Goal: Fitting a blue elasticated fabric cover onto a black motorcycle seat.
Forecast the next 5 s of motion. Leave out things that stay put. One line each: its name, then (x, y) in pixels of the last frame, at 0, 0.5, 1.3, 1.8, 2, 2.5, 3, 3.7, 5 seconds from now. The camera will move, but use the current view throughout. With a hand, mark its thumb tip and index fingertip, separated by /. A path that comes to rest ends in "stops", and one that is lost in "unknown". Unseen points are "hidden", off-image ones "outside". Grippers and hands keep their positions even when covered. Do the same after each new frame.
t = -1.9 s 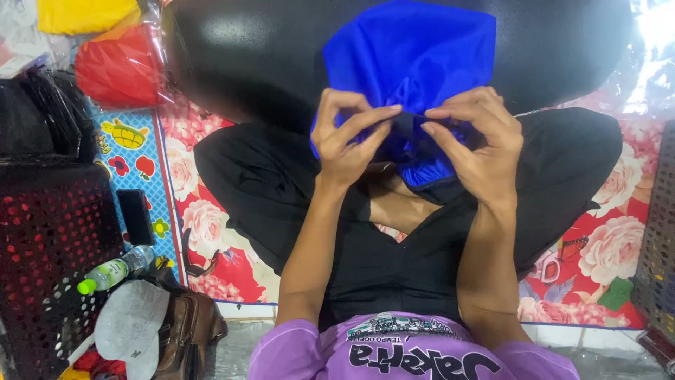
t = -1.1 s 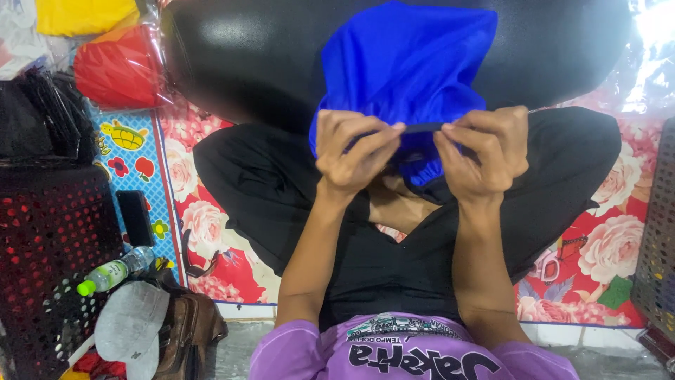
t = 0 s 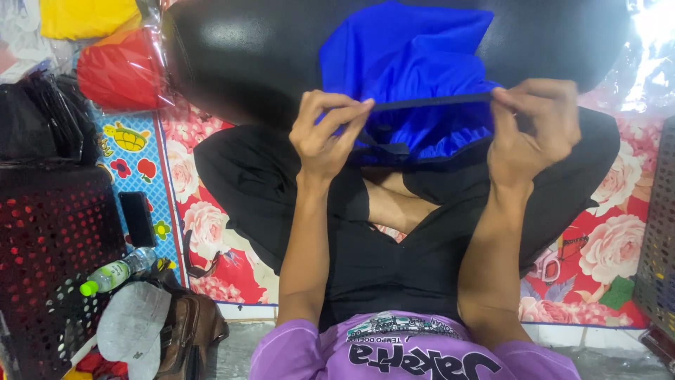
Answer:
left hand: (368, 103)/(367, 103) (370, 100)/(371, 109) (360, 98)/(371, 94) (400, 124)/(405, 123) (374, 111)/(371, 122) (351, 112)/(352, 121) (370, 109)/(369, 97) (355, 93)/(356, 98) (384, 109)/(383, 120)
right hand: (493, 86)/(500, 91) (465, 96)/(461, 104) (468, 85)/(466, 100) (446, 119)/(447, 124) (432, 112)/(436, 120) (504, 94)/(499, 108) (479, 94)/(486, 83) (482, 89)/(479, 89) (437, 96)/(433, 109)

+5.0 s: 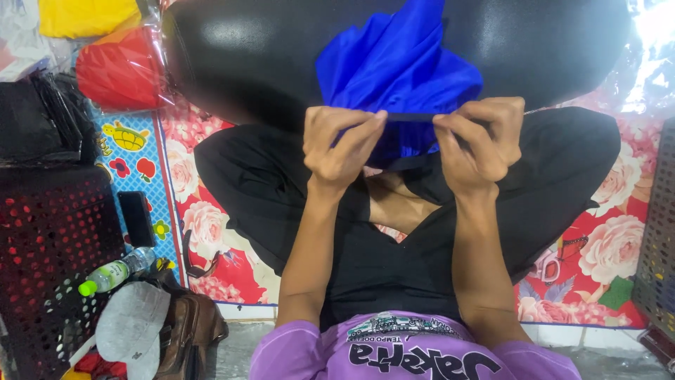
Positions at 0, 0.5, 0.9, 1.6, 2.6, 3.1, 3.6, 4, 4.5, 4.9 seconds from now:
left hand: (384, 109)/(382, 120) (345, 103)/(348, 114) (358, 100)/(355, 99) (356, 98)/(357, 103) (378, 116)/(373, 112) (363, 105)/(361, 110) (363, 110)/(360, 105) (354, 101)/(353, 107) (364, 103)/(362, 99) (379, 105)/(379, 105)
right hand: (437, 96)/(433, 109) (505, 91)/(496, 102) (497, 78)/(503, 86) (482, 90)/(476, 97) (484, 96)/(476, 110) (468, 89)/(465, 104) (463, 98)/(469, 92) (491, 87)/(487, 100) (487, 86)/(486, 93) (433, 104)/(437, 103)

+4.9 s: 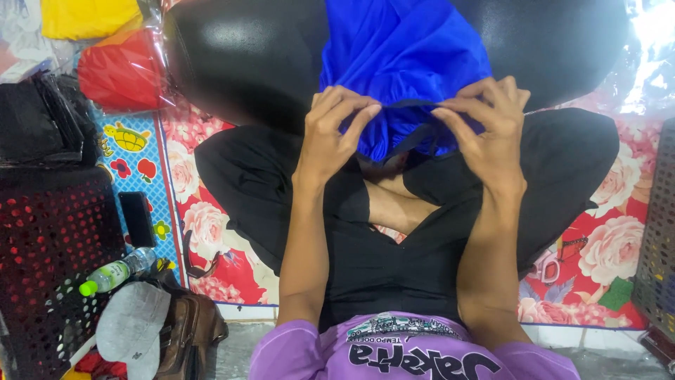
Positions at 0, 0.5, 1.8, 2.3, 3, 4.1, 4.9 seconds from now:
left hand: (379, 104)/(379, 105) (358, 91)/(361, 105) (376, 106)/(375, 115) (350, 100)/(353, 108) (377, 109)/(376, 108) (367, 110)/(375, 114) (371, 112)/(367, 121)
right hand: (433, 104)/(438, 102) (472, 81)/(469, 97) (435, 96)/(441, 107) (498, 87)/(498, 97) (436, 105)/(438, 105) (478, 92)/(469, 98) (483, 96)/(479, 109)

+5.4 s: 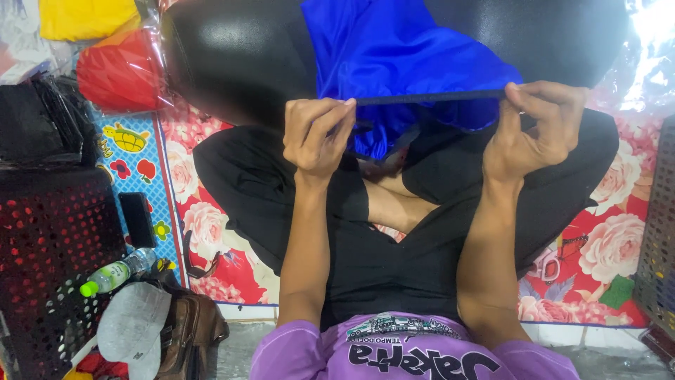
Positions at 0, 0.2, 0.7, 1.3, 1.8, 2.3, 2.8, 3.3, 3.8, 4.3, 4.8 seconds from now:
blue elasticated fabric cover: (402, 68) (396, 67) (390, 69) (391, 67) (392, 66) (391, 66) (387, 68) (383, 62) (383, 67) (384, 65) (389, 69)
left hand: (350, 97)/(350, 106) (373, 107)/(371, 94) (370, 103)/(372, 106) (379, 102)/(384, 99) (399, 115)/(404, 118) (368, 108)/(366, 118) (344, 98)/(343, 107) (373, 104)/(376, 95) (372, 107)/(368, 118) (385, 113)/(382, 108) (399, 123)/(392, 128)
right hand: (505, 81)/(508, 91) (475, 91)/(481, 89) (462, 93)/(464, 94) (443, 94)/(456, 91) (441, 106)/(445, 112) (455, 101)/(457, 114) (493, 83)/(491, 93) (466, 97)/(470, 89) (452, 95)/(449, 122) (441, 101)/(440, 100) (448, 115)/(452, 124)

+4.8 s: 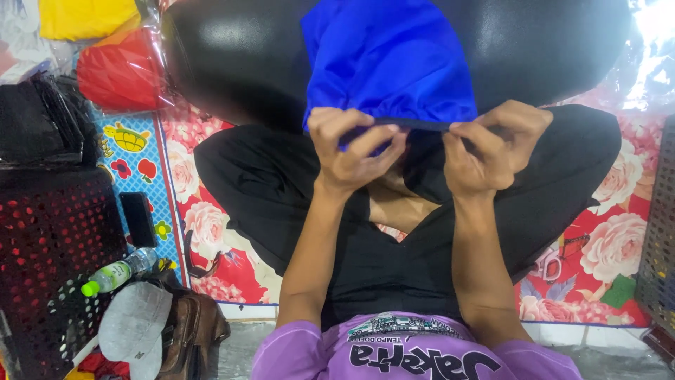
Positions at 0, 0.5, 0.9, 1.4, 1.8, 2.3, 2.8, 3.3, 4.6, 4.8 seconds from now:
blue elasticated fabric cover: (388, 68) (383, 70) (385, 71) (384, 71) (382, 73) (377, 79) (377, 82) (386, 80) (431, 100) (413, 99)
left hand: (399, 123)/(392, 127) (365, 114)/(359, 119) (362, 114)/(356, 122) (355, 108)/(353, 118) (341, 103)/(342, 110) (365, 103)/(369, 100) (359, 107)/(363, 118) (357, 113)/(367, 121) (376, 144)/(370, 146) (371, 127)/(368, 121)
right hand: (448, 114)/(452, 123) (460, 104)/(458, 121) (460, 111)/(456, 111) (463, 108)/(464, 116) (485, 94)/(490, 104) (446, 96)/(438, 94) (461, 99)/(451, 114) (459, 104)/(464, 105) (514, 162)/(507, 153) (473, 110)/(471, 120)

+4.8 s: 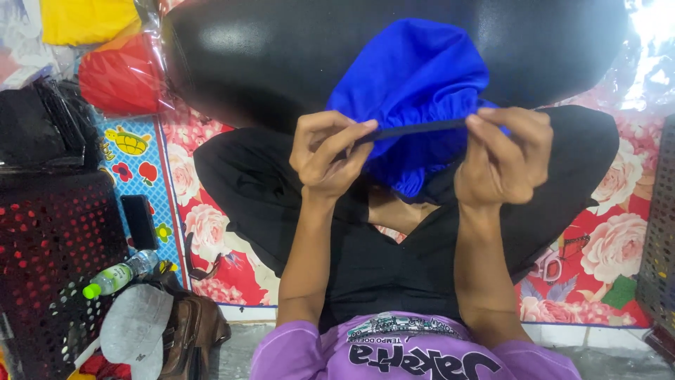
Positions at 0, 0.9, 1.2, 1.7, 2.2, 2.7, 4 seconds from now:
blue elasticated fabric cover: (411, 99) (414, 98) (410, 99) (407, 101) (405, 99) (407, 95) (391, 92)
left hand: (370, 128)/(367, 122) (346, 113)/(346, 123) (367, 116)/(359, 106) (364, 108)/(369, 118) (379, 114)/(382, 107) (381, 148)/(364, 117) (344, 126)/(345, 131)
right hand: (471, 110)/(470, 120) (501, 96)/(499, 112) (476, 100)/(479, 93) (467, 103)/(461, 122) (442, 111)/(447, 104) (465, 127)/(469, 143) (454, 120)/(447, 126)

